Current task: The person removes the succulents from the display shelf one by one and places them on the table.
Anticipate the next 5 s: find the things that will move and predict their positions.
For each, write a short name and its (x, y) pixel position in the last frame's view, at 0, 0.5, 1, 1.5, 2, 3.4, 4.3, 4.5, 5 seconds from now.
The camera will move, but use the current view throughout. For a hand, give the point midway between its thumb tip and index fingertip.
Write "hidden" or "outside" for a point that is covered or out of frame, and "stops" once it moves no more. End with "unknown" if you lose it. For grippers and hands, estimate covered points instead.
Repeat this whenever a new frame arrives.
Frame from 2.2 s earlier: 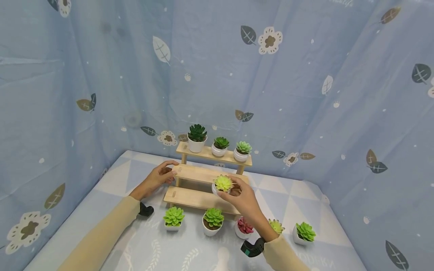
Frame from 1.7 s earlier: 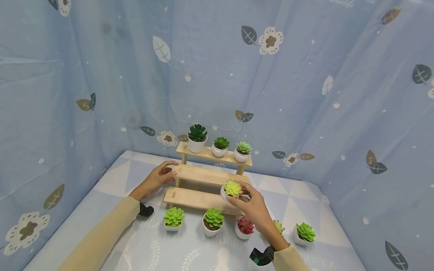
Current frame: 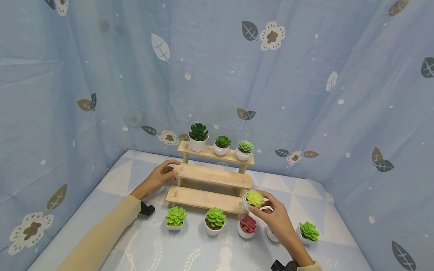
yellow-green succulent in white pot: (254, 200) (265, 209) (275, 220) (282, 227) (287, 233) (302, 251) (298, 251) stops
right hand: (251, 199) (262, 205) (272, 216) (280, 225) (287, 230) (301, 247) (297, 250) stops

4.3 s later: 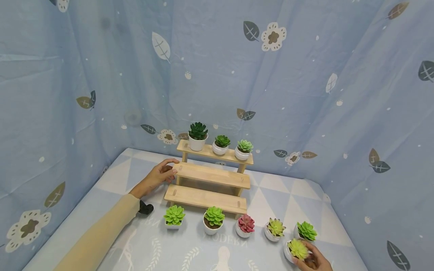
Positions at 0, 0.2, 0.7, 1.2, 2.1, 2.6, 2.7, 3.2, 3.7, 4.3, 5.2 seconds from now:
right hand: (295, 249) (295, 250) (295, 250) (306, 248) (282, 194) (269, 175) (267, 171) (255, 161) (247, 155) (242, 151) (242, 149)

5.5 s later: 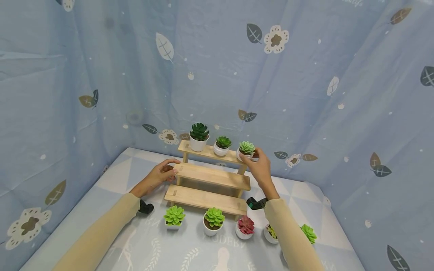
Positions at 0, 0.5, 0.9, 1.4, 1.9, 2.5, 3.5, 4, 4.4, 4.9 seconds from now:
pale mint succulent in white pot: (246, 151) (247, 153) (250, 156) (252, 162) (257, 171) (266, 183) (272, 204) (274, 215) (273, 222) (271, 231)
right hand: (243, 151) (245, 152) (247, 155) (249, 162) (253, 171) (262, 183) (268, 203) (270, 213) (269, 221) (266, 230)

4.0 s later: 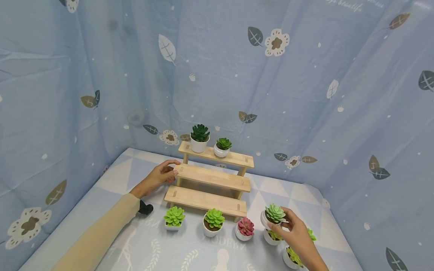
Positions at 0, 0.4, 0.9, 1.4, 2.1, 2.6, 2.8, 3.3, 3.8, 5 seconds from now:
pale mint succulent in white pot: (273, 216) (273, 223) (271, 232) (268, 240) (265, 247) (264, 251) stops
right hand: (269, 214) (268, 222) (266, 231) (264, 240) (261, 246) (260, 251) (260, 252) (263, 245) (264, 213) (246, 168)

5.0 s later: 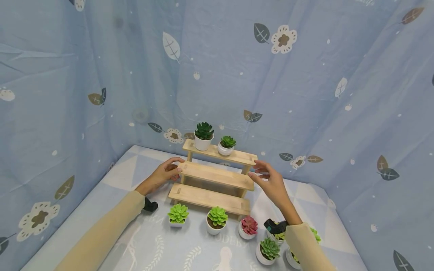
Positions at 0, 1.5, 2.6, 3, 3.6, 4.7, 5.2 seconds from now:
small dark green succulent in white pot: (227, 145) (227, 146) (227, 146) (227, 146) (229, 148) (234, 156) (237, 164)
right hand: (250, 168) (228, 145) (224, 145) (225, 144) (227, 145) (231, 155) (234, 165)

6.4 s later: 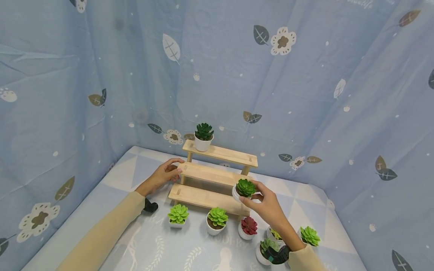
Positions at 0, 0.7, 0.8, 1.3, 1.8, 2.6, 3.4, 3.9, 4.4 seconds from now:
small dark green succulent in white pot: (244, 190) (243, 209) (242, 212) (242, 221) (239, 233) (233, 245) stops
right hand: (241, 190) (239, 208) (239, 210) (239, 219) (236, 231) (229, 245) (227, 248) (229, 238) (233, 208)

